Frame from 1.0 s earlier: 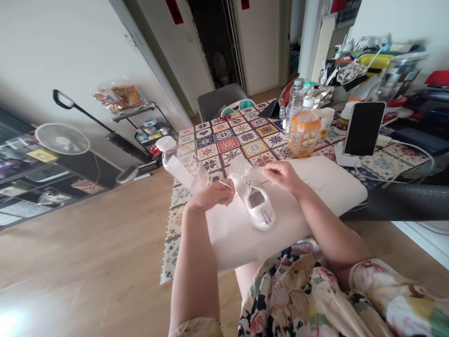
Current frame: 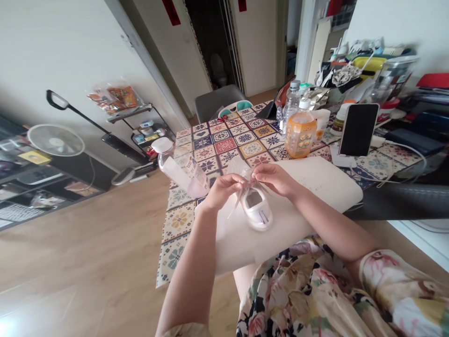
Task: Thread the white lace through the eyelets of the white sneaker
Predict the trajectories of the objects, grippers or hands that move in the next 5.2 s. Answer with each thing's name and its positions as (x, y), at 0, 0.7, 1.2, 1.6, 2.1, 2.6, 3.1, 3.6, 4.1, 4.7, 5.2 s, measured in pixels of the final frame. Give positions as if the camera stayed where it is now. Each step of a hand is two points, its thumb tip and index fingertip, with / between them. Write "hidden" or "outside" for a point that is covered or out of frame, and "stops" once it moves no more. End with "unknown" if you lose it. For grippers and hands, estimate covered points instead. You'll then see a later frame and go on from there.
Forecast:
white shoelace: (247, 182) (245, 182) (245, 183) (246, 184) (246, 186) (245, 186) (247, 189) (249, 188) (250, 191) (246, 186) (245, 186)
left hand: (243, 186)/(243, 186) (250, 184)/(242, 180) (249, 186)/(240, 184) (247, 184)/(245, 180) (247, 185)/(244, 182) (244, 182)/(239, 179) (243, 181)/(237, 174) (249, 191)/(243, 191) (250, 195)/(249, 192) (241, 188)/(240, 193) (195, 176)/(210, 175)
right hand: (256, 178)/(255, 178) (246, 187)/(248, 181) (248, 181)/(249, 176) (247, 184)/(246, 184) (249, 186)/(247, 184) (248, 191)/(249, 192) (251, 199)/(253, 198) (250, 189)/(255, 190) (252, 188)/(254, 187) (254, 189)/(256, 191) (294, 142)/(288, 152)

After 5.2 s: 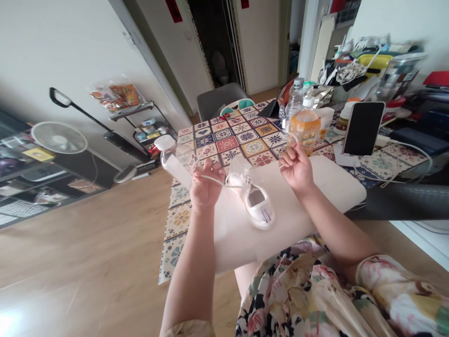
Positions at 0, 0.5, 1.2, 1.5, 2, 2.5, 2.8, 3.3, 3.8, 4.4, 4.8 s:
white shoelace: (248, 184) (249, 181) (249, 179) (249, 181) (247, 174) (249, 183) stops
left hand: (197, 174)/(212, 173) (253, 182)/(250, 177) (254, 182)/(249, 182) (249, 179)/(244, 178) (235, 169)/(230, 174) (229, 182)/(224, 187) (235, 181)/(238, 192) (237, 200)/(237, 199) (236, 184)/(235, 186) (250, 184)/(244, 172) (254, 185)/(246, 180)
right hand: (297, 141)/(291, 151) (252, 184)/(247, 183) (253, 180)/(251, 181) (252, 183)/(252, 181) (266, 164)/(265, 168) (300, 142)/(296, 159) (272, 160)/(280, 180) (258, 183)/(258, 181) (269, 176)/(270, 183) (250, 181)/(250, 177) (249, 182)/(251, 181)

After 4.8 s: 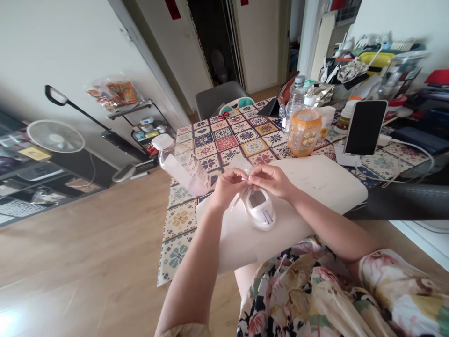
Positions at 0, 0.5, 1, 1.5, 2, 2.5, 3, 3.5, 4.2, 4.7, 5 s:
white shoelace: (248, 182) (248, 181) (251, 182) (249, 184) (250, 185) (253, 188) (261, 186) (254, 188) (248, 191) (242, 187) (244, 189)
left hand: (255, 185)/(246, 180) (253, 183)/(246, 179) (252, 181)/(248, 180) (253, 181)/(248, 185) (243, 178)/(244, 180) (252, 186)/(247, 185) (254, 194)/(249, 189) (256, 193)/(254, 192) (228, 191)/(226, 196) (194, 193)/(204, 190) (201, 196)/(201, 196)
right hand: (249, 182)/(251, 181) (251, 184)/(248, 177) (252, 180)/(251, 186) (252, 183)/(251, 185) (255, 199)/(259, 200) (258, 190)/(261, 189) (310, 169)/(297, 175) (260, 191)/(260, 191) (254, 191)/(255, 193) (255, 187)/(255, 188) (256, 184)/(257, 186)

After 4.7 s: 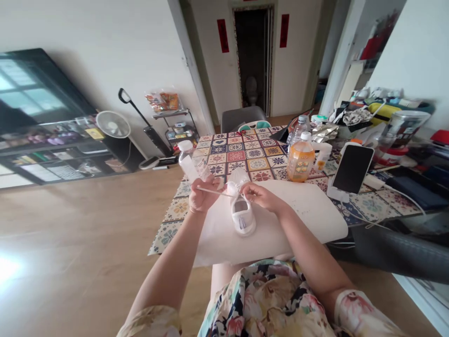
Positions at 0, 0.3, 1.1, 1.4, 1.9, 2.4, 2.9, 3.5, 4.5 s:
white shoelace: (233, 195) (234, 196) (239, 194) (238, 177) (238, 185) (239, 186) (240, 186) (241, 186) (239, 191)
left hand: (195, 189)/(203, 189) (199, 192)/(199, 193) (213, 186)/(215, 190) (242, 171)/(240, 168) (241, 178)/(239, 178) (241, 181)/(238, 181) (242, 181)/(239, 181) (241, 179)/(237, 181) (204, 173)/(202, 180)
right hand: (243, 197)/(244, 198) (245, 195)/(247, 197) (277, 155)/(274, 159) (239, 172)/(240, 174) (238, 180)/(236, 182) (241, 184)/(235, 181) (239, 177)/(241, 181) (241, 181)/(240, 182) (273, 163)/(275, 170)

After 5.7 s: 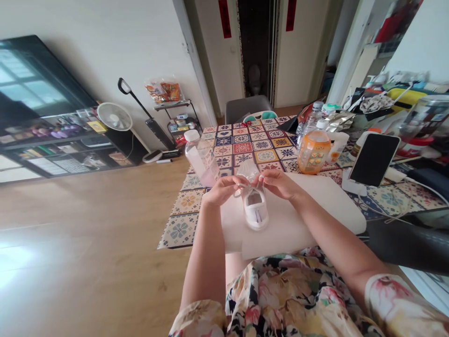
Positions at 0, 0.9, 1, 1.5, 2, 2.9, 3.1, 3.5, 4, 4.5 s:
white shoelace: (250, 186) (251, 182) (252, 182) (251, 183) (251, 183) (252, 187) (253, 190) stops
left hand: (240, 188)/(239, 189) (248, 185)/(249, 186) (250, 185)/(250, 186) (255, 183)/(252, 178) (254, 184)/(249, 182) (252, 179)/(247, 183) (250, 179)/(246, 183) (249, 178)/(246, 181) (255, 193)/(250, 191) (256, 192)/(249, 192)
right hand: (264, 180)/(260, 182) (256, 182)/(253, 180) (255, 182)/(254, 181) (252, 183)/(252, 183) (252, 184)/(252, 179) (256, 190)/(258, 192) (257, 196)/(259, 198) (257, 196)/(259, 193) (279, 197)/(282, 196) (259, 192)/(256, 190)

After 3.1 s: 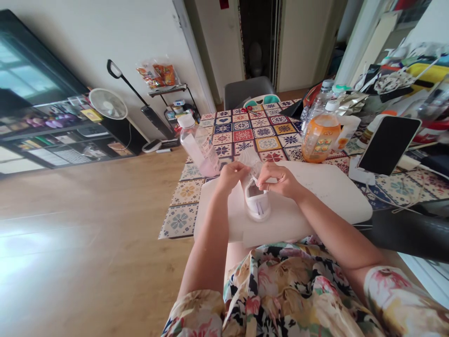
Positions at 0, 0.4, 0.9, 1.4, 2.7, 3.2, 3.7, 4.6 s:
white shoelace: (254, 180) (254, 178) (258, 181) (256, 180) (252, 174) (250, 176) (250, 176) (258, 170)
left hand: (251, 168)/(247, 172) (250, 167)/(246, 170) (256, 183)/(251, 181) (257, 182)/(249, 181) (244, 171)/(243, 177) (201, 168)/(220, 170) (200, 171)/(212, 171) (261, 175)/(253, 174)
right hand: (257, 187)/(260, 188) (257, 186)/(260, 183) (281, 188)/(284, 186) (260, 182)/(256, 179) (258, 179)/(259, 181) (270, 167)/(268, 171) (322, 142)/(318, 144) (259, 164)/(260, 172)

